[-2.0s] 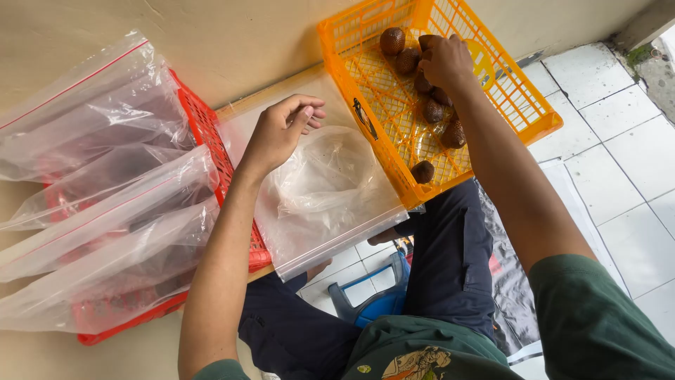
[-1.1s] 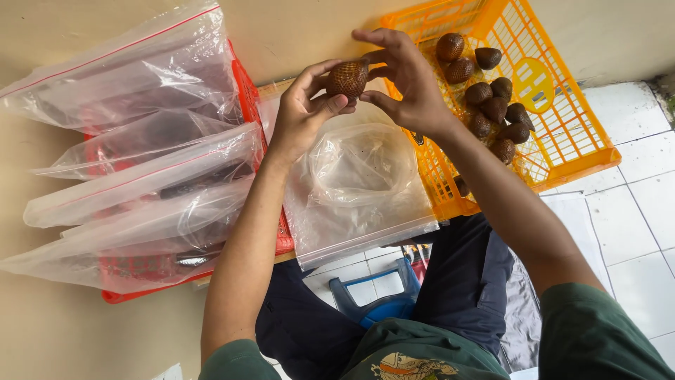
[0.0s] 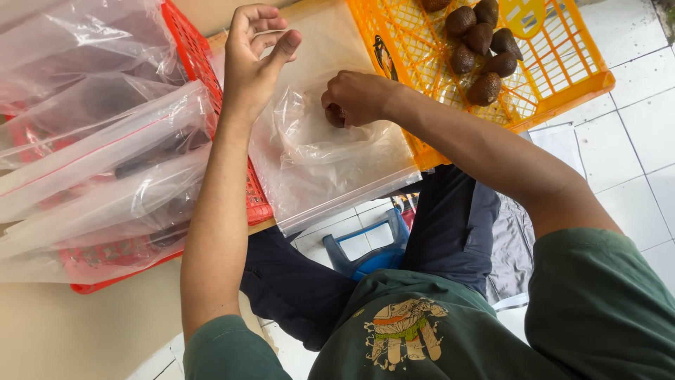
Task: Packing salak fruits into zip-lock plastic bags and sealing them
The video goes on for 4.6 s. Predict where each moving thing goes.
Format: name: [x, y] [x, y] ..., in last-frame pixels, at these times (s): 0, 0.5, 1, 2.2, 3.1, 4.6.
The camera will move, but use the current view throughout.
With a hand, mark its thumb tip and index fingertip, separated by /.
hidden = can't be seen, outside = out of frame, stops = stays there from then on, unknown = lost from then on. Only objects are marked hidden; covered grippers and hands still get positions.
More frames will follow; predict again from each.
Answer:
flat pointed salak fruit: [478, 38] hidden hidden [296, 40] [333, 135] [333, 135]
small brown salak fruit: [462, 58] [462, 58] [462, 58] [462, 58] [462, 58] [315, 58]
left hand: [295, 33]/[275, 16] [293, 30]/[275, 12] [297, 38]/[283, 22] [309, 48]/[300, 34] [296, 36]/[276, 22] [319, 62]/[306, 27]
right hand: [351, 125]/[337, 115] [456, 17]/[458, 22] [453, 60]/[451, 52] [299, 68]/[298, 32] [331, 113]/[328, 102] [324, 79]/[312, 42]

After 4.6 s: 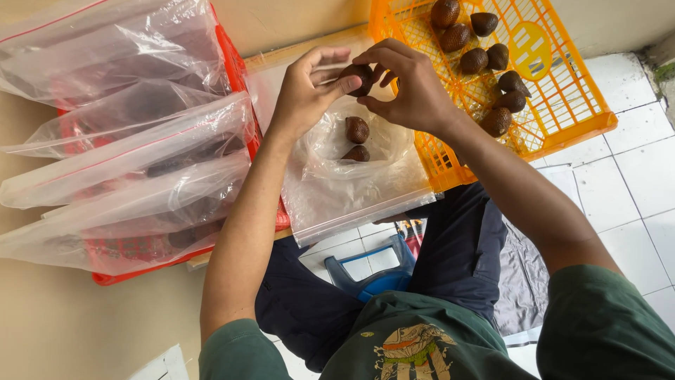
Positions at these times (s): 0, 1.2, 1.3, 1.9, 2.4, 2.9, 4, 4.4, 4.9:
clear zip-lock bag: [353, 146] [353, 146] [353, 146] [353, 146] [353, 146] [353, 146] [343, 137] [340, 136] [337, 129]
flat pointed salak fruit: [356, 154] [356, 154] [356, 154] [356, 154] [356, 154] [356, 154] [356, 154] [356, 154] [346, 145]
small brown salak fruit: [356, 79] [390, 129] [390, 129] [390, 129] [390, 129] [390, 129] [390, 129] [390, 129] [373, 140]
dark brown salak fruit: [497, 56] [495, 55] [493, 52] [413, 27] [343, 60] [362, 94] [375, 113] [375, 113] [369, 119]
left hand: [361, 82]/[349, 53] [340, 57]/[328, 41] [341, 56]/[329, 40] [347, 61]/[340, 41] [339, 62]/[331, 43] [338, 67]/[321, 56] [302, 151]/[290, 159] [288, 137]/[275, 135] [295, 107]/[279, 114]
right hand: [361, 98]/[355, 65] [463, 31]/[467, 27] [458, 42]/[464, 39] [401, 54]/[421, 24] [341, 84]/[344, 46] [361, 110]/[357, 81] [394, 40]/[395, 26] [362, 117]/[369, 91] [362, 109]/[374, 99]

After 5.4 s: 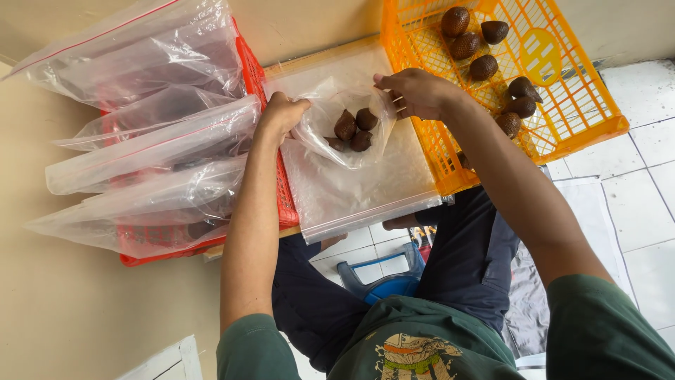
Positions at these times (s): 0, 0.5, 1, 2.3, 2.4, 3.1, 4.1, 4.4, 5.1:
clear zip-lock bag: [343, 121] [353, 99] [346, 102] [354, 112] [357, 114] [358, 97] [351, 117] [355, 114] [353, 111]
round reddish-brown salak fruit: [345, 125] [359, 104] [352, 114] [354, 138] [356, 143] [355, 134] [349, 152] [353, 155] [354, 160]
flat pointed salak fruit: [335, 144] [356, 117] hidden [340, 145] [343, 151] [338, 152] [329, 183] [337, 191] [332, 195]
small brown salak fruit: [361, 140] [377, 118] hidden [378, 138] [380, 143] [382, 130] [372, 150] [376, 153] [376, 157]
dark brown salak fruit: [366, 118] [378, 100] [377, 112] [399, 133] [401, 137] [404, 120] [394, 138] [398, 142] [399, 146]
left hand: [310, 102]/[297, 105] [300, 85]/[296, 72] [290, 112]/[289, 87] [298, 119]/[285, 125] [301, 124]/[293, 127] [275, 113]/[279, 105] [265, 120]/[271, 114] [273, 115]/[268, 118] [269, 108]/[266, 103]
right hand: [374, 79]/[378, 97] [395, 83]/[402, 60] [407, 88]/[417, 81] [420, 83]/[416, 75] [421, 87]/[413, 80] [450, 61]/[437, 27] [440, 69]/[437, 44] [431, 75]/[425, 65] [455, 69]/[439, 28]

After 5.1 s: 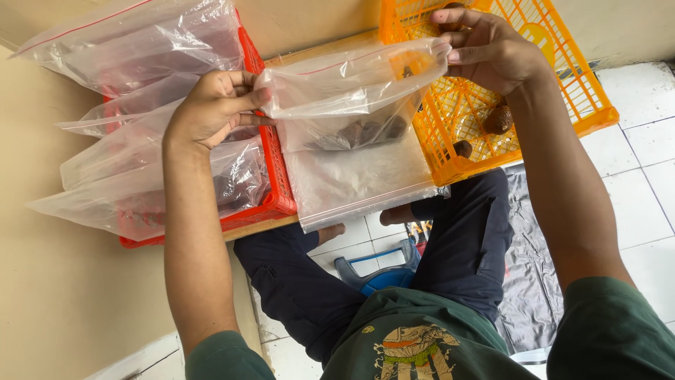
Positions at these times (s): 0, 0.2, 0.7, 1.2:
left hand: [270, 94]/[267, 91] [275, 84]/[257, 88] [240, 96]/[259, 79] [260, 87]/[267, 91]
right hand: [449, 59]/[435, 20] [430, 50]/[427, 20] [460, 36]/[465, 32] [456, 61]/[429, 45]

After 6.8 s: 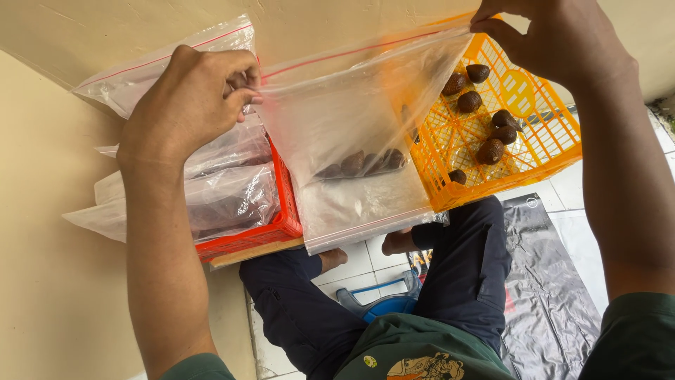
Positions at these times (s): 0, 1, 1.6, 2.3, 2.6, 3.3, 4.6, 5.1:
clear zip-lock bag: [353, 111] [352, 108] [350, 110] [348, 104] [352, 95] [358, 84] [354, 92] [353, 94]
round reddish-brown salak fruit: [353, 165] [347, 164] [343, 165] [342, 161] [345, 153] [344, 134] stops
flat pointed salak fruit: [330, 171] [325, 172] [317, 172] [317, 169] [320, 160] [320, 140] [321, 143] [322, 146]
small brown salak fruit: [373, 164] [368, 163] [364, 165] [364, 162] [366, 153] [363, 134] [363, 138] [364, 140]
dark brown salak fruit: [393, 159] [387, 159] [384, 160] [384, 155] [386, 147] [383, 128] stops
left hand: [225, 95]/[249, 98] [264, 98]/[243, 58] [275, 67]/[266, 71] [269, 50]/[269, 51] [275, 30]/[275, 29] [288, 24]/[290, 22] [294, 42]/[299, 48] [299, 42]/[299, 49]
right hand: [486, 28]/[480, 23] [488, 27]/[487, 24] [350, 69]/[361, 29] [278, 46]/[284, 43] [284, 23]/[289, 29] [297, 18]/[301, 23] [312, 40]/[318, 39] [312, 41]/[320, 38]

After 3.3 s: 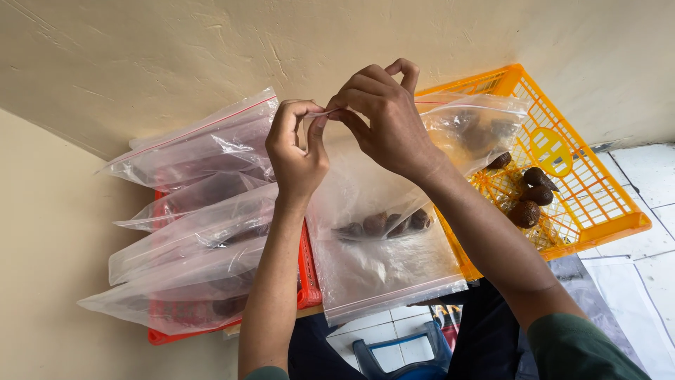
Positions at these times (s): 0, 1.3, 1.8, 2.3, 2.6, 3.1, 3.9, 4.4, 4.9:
clear zip-lock bag: [390, 171] [386, 181] [385, 182] [387, 182] [388, 183] [386, 183] [382, 185] stops
left hand: [318, 114]/[319, 111] [323, 131]/[328, 136] [328, 130]/[328, 136] [332, 130]/[330, 137] [348, 135]/[340, 128] [329, 133]/[335, 133] [323, 135]/[337, 139] [330, 136]/[337, 137] [336, 135]/[339, 133]
right hand: [327, 106]/[331, 112] [342, 129]/[349, 129] [342, 130]/[351, 128] [346, 127]/[354, 129] [350, 122]/[358, 129] [352, 119]/[355, 129] [347, 127]/[348, 133] [345, 127]/[347, 135] [354, 123]/[359, 129]

